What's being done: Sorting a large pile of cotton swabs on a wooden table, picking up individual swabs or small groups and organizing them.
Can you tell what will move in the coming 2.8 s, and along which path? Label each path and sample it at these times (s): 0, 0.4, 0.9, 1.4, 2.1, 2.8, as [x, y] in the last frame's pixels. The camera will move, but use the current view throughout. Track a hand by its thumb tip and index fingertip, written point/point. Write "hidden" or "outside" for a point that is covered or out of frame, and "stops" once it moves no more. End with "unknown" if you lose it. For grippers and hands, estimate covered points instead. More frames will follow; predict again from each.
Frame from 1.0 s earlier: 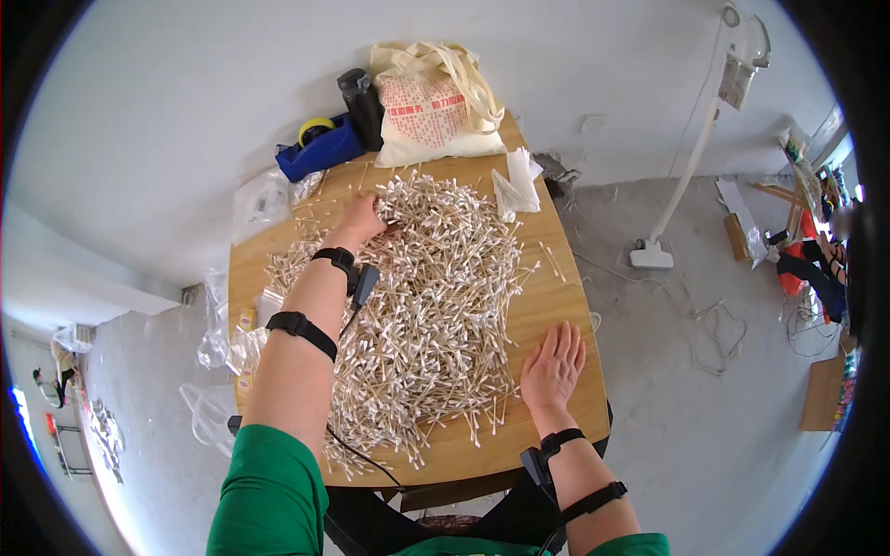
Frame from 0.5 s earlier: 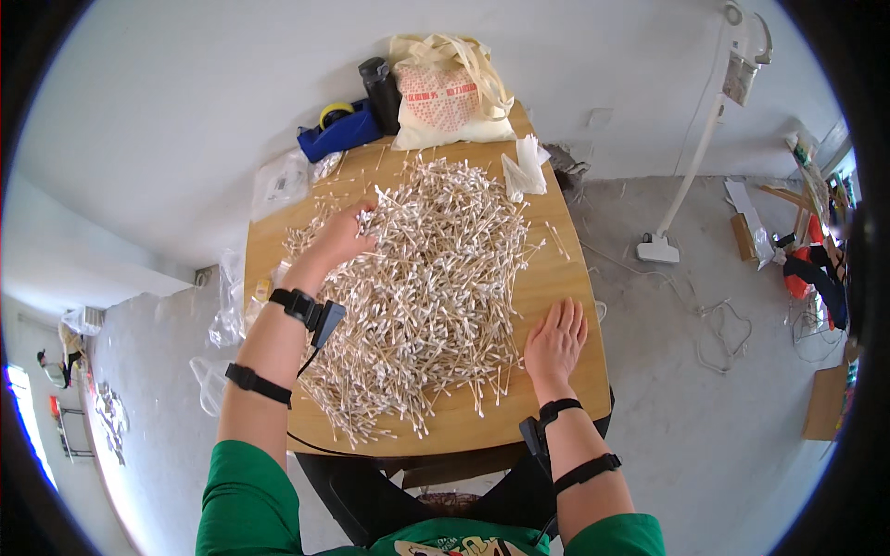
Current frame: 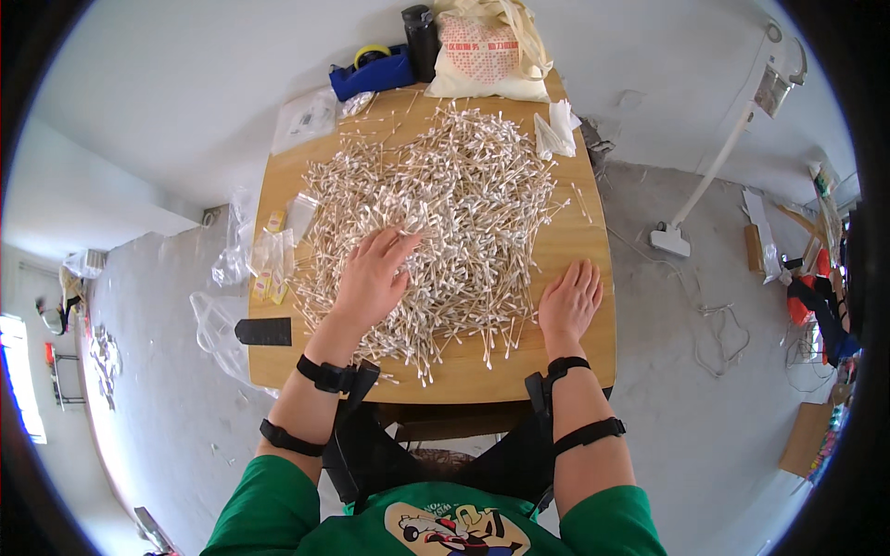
single cotton swab: hidden hidden hidden [371, 289] [426, 190] [461, 406]
left hand: [403, 270]/[417, 239] [382, 311]/[397, 300] [358, 304]/[366, 292] [357, 290]/[363, 281] [413, 186]/[412, 185] [453, 398]/[452, 394]

